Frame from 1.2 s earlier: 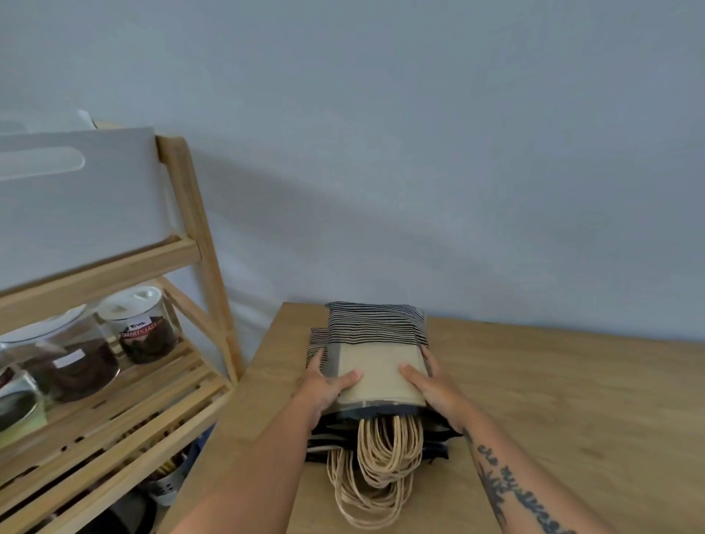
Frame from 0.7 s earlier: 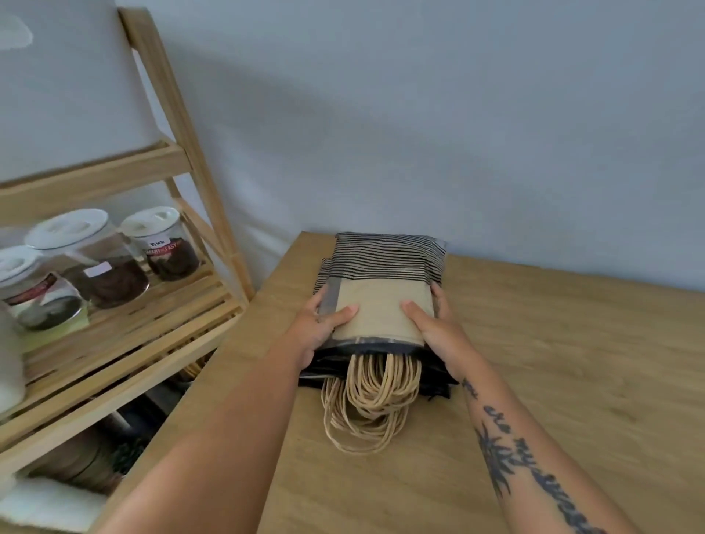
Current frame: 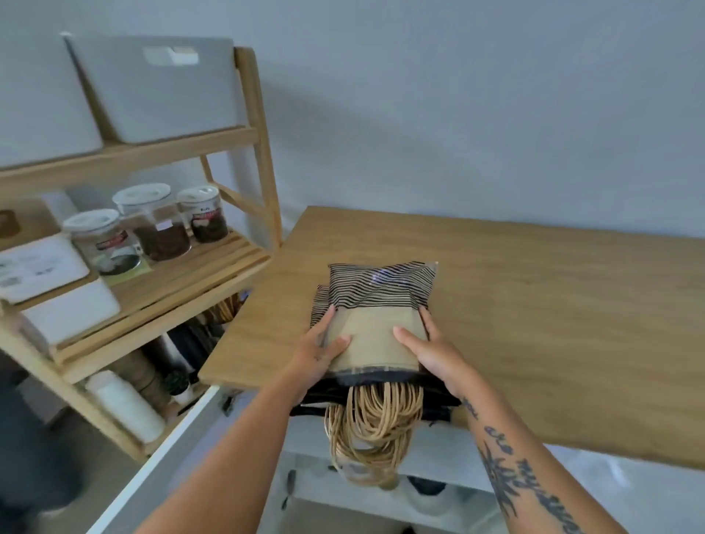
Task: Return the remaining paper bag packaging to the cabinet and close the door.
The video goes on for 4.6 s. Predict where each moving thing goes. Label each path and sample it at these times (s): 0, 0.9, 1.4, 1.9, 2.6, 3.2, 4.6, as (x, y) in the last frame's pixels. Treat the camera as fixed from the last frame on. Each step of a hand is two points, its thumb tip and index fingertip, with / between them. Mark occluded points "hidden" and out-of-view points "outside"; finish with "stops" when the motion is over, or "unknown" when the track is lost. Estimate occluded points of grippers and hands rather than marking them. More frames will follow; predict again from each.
packs of striped brown paper bags: (374, 347) outside outside (370, 491) (386, 474) (387, 434) (390, 420)
left hand: (351, 333)/(335, 302) outside/(211, 524) outside/(256, 516) (358, 495)/(338, 449) (374, 468)/(352, 437) (378, 446)/(360, 415) outside/(301, 517)
right hand: (391, 323)/(418, 303) outside/(339, 481) outside/(357, 496) (389, 477)/(406, 442) (402, 506)/(425, 456) (404, 454)/(418, 423) (401, 503)/(424, 460)

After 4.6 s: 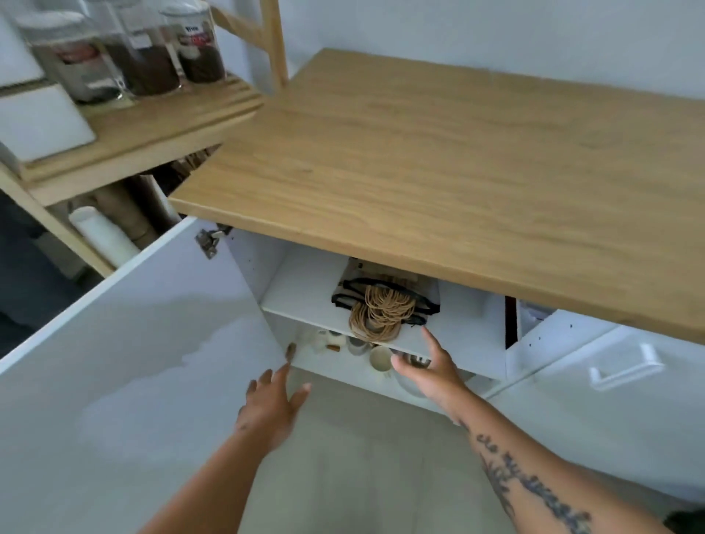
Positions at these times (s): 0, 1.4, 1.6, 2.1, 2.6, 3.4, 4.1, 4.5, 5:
white cabinet door: (132, 396) (139, 425) (146, 436) (172, 461) (225, 479) (362, 421) (403, 352) (386, 331) (439, 324)
left hand: (305, 379)/(284, 356) outside outside outside outside outside/(519, 528) (573, 375)/(564, 326) (506, 361)/(534, 323) (554, 254)/(520, 220)
right hand: (389, 353)/(421, 323) (409, 328)/(440, 262) (431, 324)/(449, 249) (430, 321)/(450, 236) (451, 314)/(454, 245) (596, 276)/(575, 243) (588, 291)/(582, 242) (575, 335)/(582, 241) (572, 334)/(581, 251)

